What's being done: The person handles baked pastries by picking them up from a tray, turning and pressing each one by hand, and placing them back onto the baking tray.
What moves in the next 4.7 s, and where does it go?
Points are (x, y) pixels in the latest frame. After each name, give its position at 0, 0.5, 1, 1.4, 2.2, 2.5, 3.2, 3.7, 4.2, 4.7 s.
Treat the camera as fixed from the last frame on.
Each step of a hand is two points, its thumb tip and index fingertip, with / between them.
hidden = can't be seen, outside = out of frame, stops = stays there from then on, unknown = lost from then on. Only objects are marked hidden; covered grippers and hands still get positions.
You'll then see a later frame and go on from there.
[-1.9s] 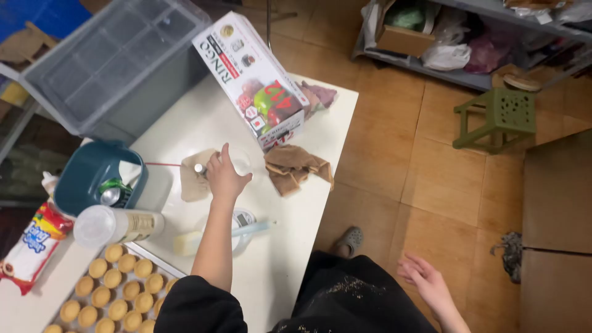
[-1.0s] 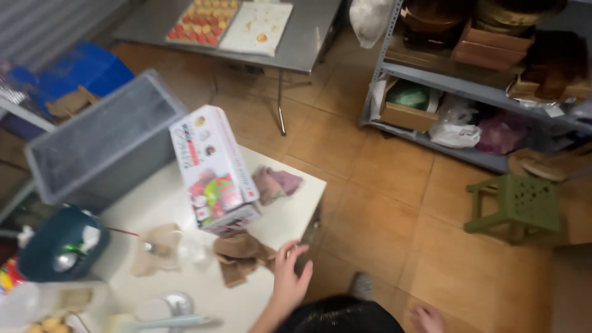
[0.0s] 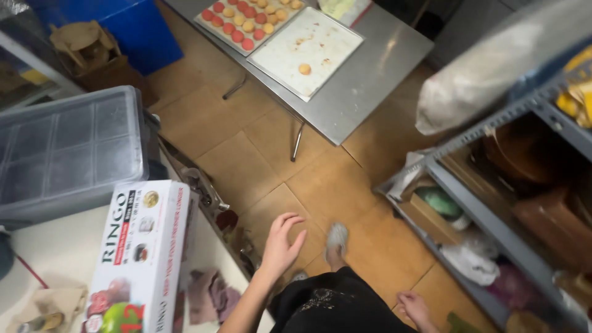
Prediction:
metal baking tray with pastries: (248, 20) (248, 20) (248, 20) (248, 20) (248, 20) (248, 20) (248, 20) (255, 18) (256, 22) outside
red-topped round pastry: (207, 16) (207, 16) (207, 16) (207, 16) hidden hidden outside outside outside outside
left hand: (303, 234)/(301, 222) (298, 166)/(290, 161) (259, 88)/(254, 82) (218, 13)/(217, 8) (205, 11)/(211, 10) (205, 16)/(210, 17) outside outside outside outside
right hand: (393, 284)/(391, 286) (367, 152)/(365, 153) (319, 127)/(318, 131) (275, 84)/(274, 88) (259, 53)/(260, 57) (206, 42)/(209, 46) (192, 6)/(198, 13) outside outside/(210, 4) outside

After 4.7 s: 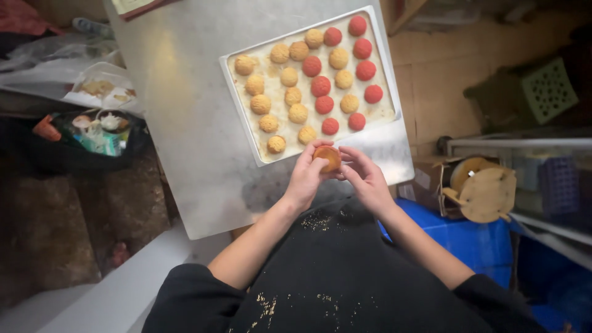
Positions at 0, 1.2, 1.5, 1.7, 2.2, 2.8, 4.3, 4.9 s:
red-topped round pastry: (327, 159) (338, 192) (337, 195) (338, 199) (346, 208) (348, 212) (384, 122) (392, 115)
left hand: (324, 160)/(330, 145) (331, 211)/(335, 195) (329, 219)/(335, 199) (330, 225)/(337, 202) (341, 238)/(344, 212) (343, 220)/(346, 216) (364, 139)/(354, 127) (369, 127)/(354, 116)
right hand: (343, 169)/(340, 149) (340, 208)/(339, 180) (338, 210)/(337, 182) (341, 212)/(337, 184) (353, 204)/(342, 189) (354, 215)/(342, 192) (388, 120)/(382, 118) (399, 128)/(394, 120)

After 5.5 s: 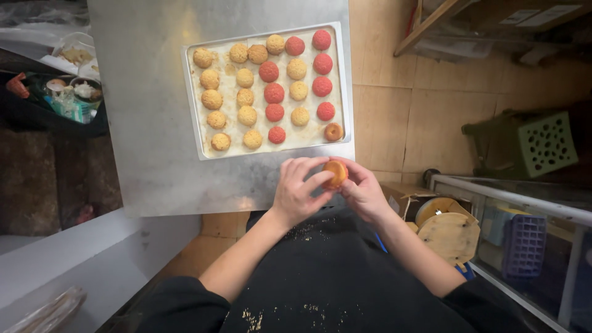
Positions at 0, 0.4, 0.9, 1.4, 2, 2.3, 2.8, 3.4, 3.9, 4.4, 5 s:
red-topped round pastry: (335, 174) (332, 179) (325, 184) (337, 172) (326, 171) (324, 169) (320, 166) (304, 135) stops
red-topped round pastry: (277, 135) (277, 135) (277, 135) (277, 135) (277, 135) (277, 135) (277, 135) (277, 133) (273, 130) (250, 189) (239, 204)
left hand: (332, 190)/(330, 172) (335, 201)/(329, 180) (320, 204)/(316, 189) (327, 185)/(337, 173) (323, 188)/(324, 173) (325, 195)/(318, 171) (323, 181)/(315, 166) (282, 140)/(268, 130) (281, 137)/(269, 126) (253, 208)/(242, 183) (233, 233)/(230, 205)
right hand: (344, 179)/(332, 157) (343, 186)/(328, 165) (334, 193)/(319, 170) (334, 188)/(336, 156) (324, 188)/(326, 161) (322, 187)/(321, 157) (319, 182)/(317, 153) (302, 148)/(302, 124) (332, 189)/(341, 173) (264, 191)/(263, 166) (241, 214)/(255, 184)

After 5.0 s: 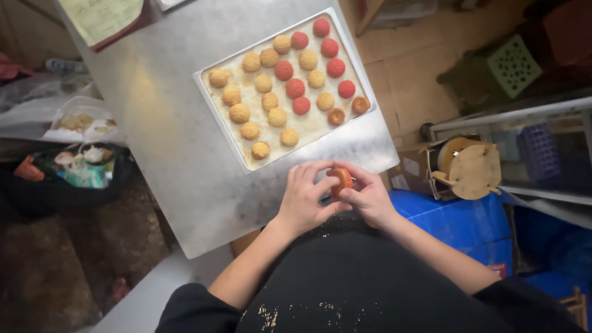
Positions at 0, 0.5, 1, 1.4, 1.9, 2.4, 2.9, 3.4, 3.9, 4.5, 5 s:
red-topped round pastry: (340, 181) (363, 180) (423, 164) (411, 166) (348, 145) (317, 128) stops
golden round pastry: (290, 137) (290, 137) (290, 137) (290, 137) (290, 137) (307, 142) (329, 150) (348, 170) (351, 167) (342, 169) (337, 174)
left hand: (349, 208)/(338, 183) (369, 209)/(358, 189) (393, 158)/(420, 165) (379, 155)/(413, 163) (321, 151)/(310, 142) (300, 149)/(299, 132) (330, 159)/(325, 150) (347, 185)/(343, 169) (357, 193)/(348, 172) (323, 166)/(341, 167) (310, 159)/(344, 169)
right hand: (342, 192)/(336, 165) (362, 194)/(351, 167) (413, 181)/(415, 154) (403, 182)/(402, 157) (342, 155)/(344, 135) (314, 137)/(318, 114) (339, 155)/(329, 144) (344, 184)/(335, 156) (345, 184)/(338, 159) (349, 177)/(334, 158) (335, 183)/(336, 167)

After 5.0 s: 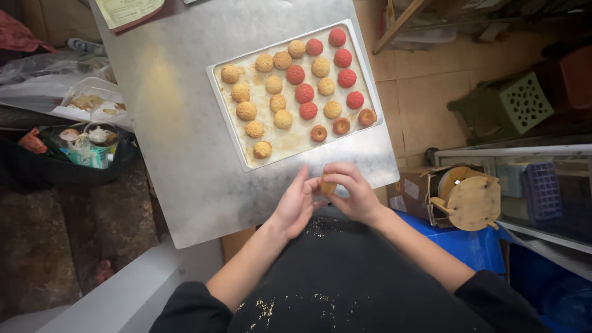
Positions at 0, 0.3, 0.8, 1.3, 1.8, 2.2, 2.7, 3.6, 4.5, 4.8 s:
golden round pastry: (327, 184) (326, 184) (330, 169) (340, 163) (349, 166) (348, 173) (343, 175) (305, 146) (292, 144) (292, 144)
left hand: (303, 166)/(336, 180) (301, 166)/(332, 176) (334, 181)/(326, 156) (339, 178)/(336, 151) (339, 185)/(349, 182) (336, 176)/(342, 184) (339, 174)/(342, 183) (305, 158)/(298, 134) (266, 158)/(259, 144) (277, 158)/(271, 147)
right hand: (325, 193)/(328, 177) (325, 188)/(328, 176) (330, 185)/(345, 158) (363, 182)/(355, 172) (355, 179)/(354, 157) (351, 188)/(353, 162) (345, 190)/(348, 167) (359, 176)/(353, 167) (347, 175)/(342, 167) (340, 178)/(335, 167)

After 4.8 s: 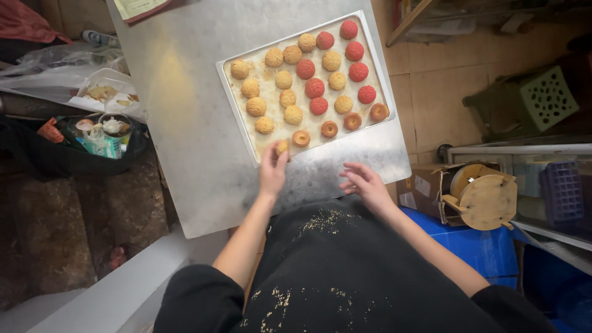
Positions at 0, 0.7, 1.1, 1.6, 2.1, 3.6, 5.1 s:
golden round pastry: (281, 148) (410, 169) (463, 169) (521, 182) (505, 176) (557, 204) (504, 196)
left hand: (286, 152)/(280, 140) (377, 179)/(378, 160) (410, 180)/(411, 164) (458, 193)/(451, 169) (455, 182)/(440, 156) (487, 207)/(486, 180) (459, 195)/(442, 174)
right hand: (350, 174)/(345, 163) (381, 190)/(392, 152) (417, 189)/(425, 148) (471, 192)/(462, 153) (464, 170)/(446, 147) (497, 194)/(485, 169) (460, 200)/(460, 163)

